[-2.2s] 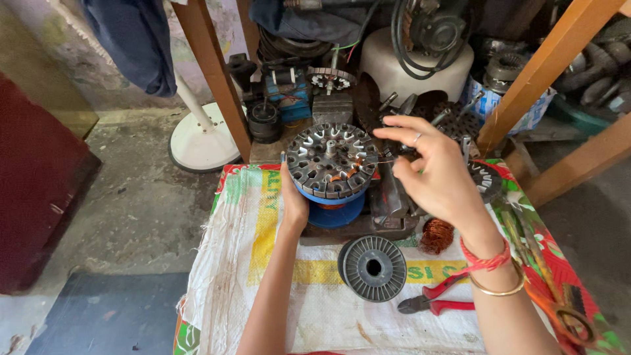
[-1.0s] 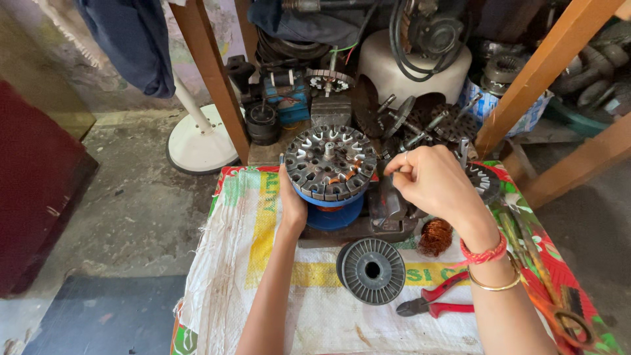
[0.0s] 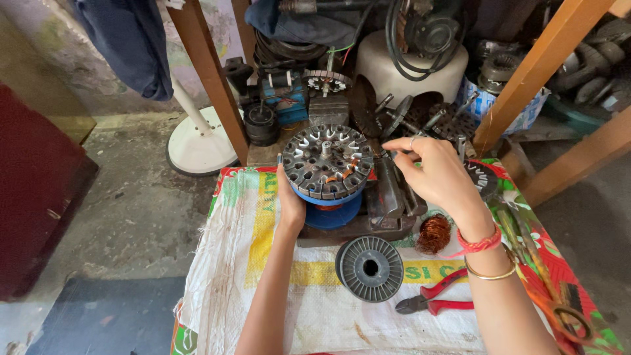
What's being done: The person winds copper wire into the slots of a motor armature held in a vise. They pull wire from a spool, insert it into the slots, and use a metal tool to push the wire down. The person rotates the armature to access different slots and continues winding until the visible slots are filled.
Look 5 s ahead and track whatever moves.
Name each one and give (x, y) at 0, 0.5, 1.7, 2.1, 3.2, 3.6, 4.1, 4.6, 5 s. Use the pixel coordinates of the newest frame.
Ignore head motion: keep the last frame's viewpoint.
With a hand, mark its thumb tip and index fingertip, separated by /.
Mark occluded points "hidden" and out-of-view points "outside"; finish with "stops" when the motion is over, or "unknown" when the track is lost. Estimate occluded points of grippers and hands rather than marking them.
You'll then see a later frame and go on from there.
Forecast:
thin copper wire strand: (381, 156) (371, 168) (378, 177) hidden hidden hidden (367, 144) (366, 165) (365, 177)
left hand: (279, 162)/(302, 152) (278, 162)/(300, 152) (276, 160)/(298, 150) (296, 123)/(295, 103) (331, 152)/(322, 122) (330, 152)/(324, 124) (331, 152)/(325, 123) (332, 153)/(325, 125) (331, 156)/(324, 130)
right hand: (396, 155)/(386, 144) (380, 172)/(378, 162) (396, 188)/(386, 171) (368, 125)/(368, 104) (348, 146)/(349, 120) (349, 144)/(350, 118) (371, 142)/(363, 129) (368, 172)/(371, 161) (370, 180)/(365, 183)

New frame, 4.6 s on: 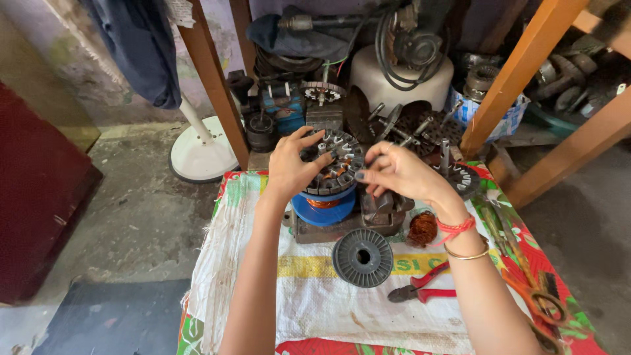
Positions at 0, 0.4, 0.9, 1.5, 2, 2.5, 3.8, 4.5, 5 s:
thin copper wire strand: (361, 170) (360, 181) (362, 180) (371, 159) (353, 160) (358, 163) (371, 160) (376, 148) (376, 150)
left hand: (329, 158)/(322, 132) (327, 161)/(320, 137) (323, 158)/(322, 140) (323, 159)/(321, 142) stops
right hand: (363, 175)/(366, 165) (365, 184)/(360, 187) (371, 186)/(361, 187) (385, 155)/(376, 158) (367, 169)/(345, 147) (368, 165)/(362, 157) (383, 162)/(381, 155) (395, 140)/(394, 138) (394, 143)/(394, 123)

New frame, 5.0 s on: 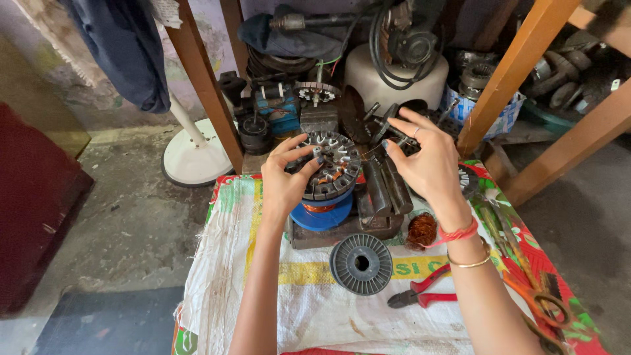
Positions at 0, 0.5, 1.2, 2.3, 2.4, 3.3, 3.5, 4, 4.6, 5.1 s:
thin copper wire strand: (373, 150) (348, 165) (361, 180) (378, 149) (379, 150) (357, 174) (358, 179) (370, 159) (370, 157) (379, 149)
right hand: (391, 143)/(391, 123) (355, 165)/(347, 156) (373, 184)/(368, 177) (403, 140)/(398, 134) (405, 141)/(400, 135) (364, 176)/(364, 169) (370, 184)/(371, 181) (386, 153)/(385, 152) (387, 150)/(385, 147) (402, 137)/(401, 135)

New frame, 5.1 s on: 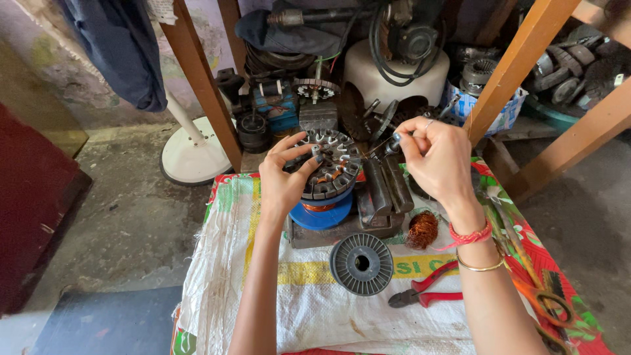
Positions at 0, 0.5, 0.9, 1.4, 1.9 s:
thin copper wire strand: (379, 147) (381, 149) (348, 159) (357, 178) (368, 162)
right hand: (402, 134)/(402, 133) (402, 137)/(401, 129) (360, 163)/(347, 152) (366, 182)/(361, 174) (389, 162)/(375, 159)

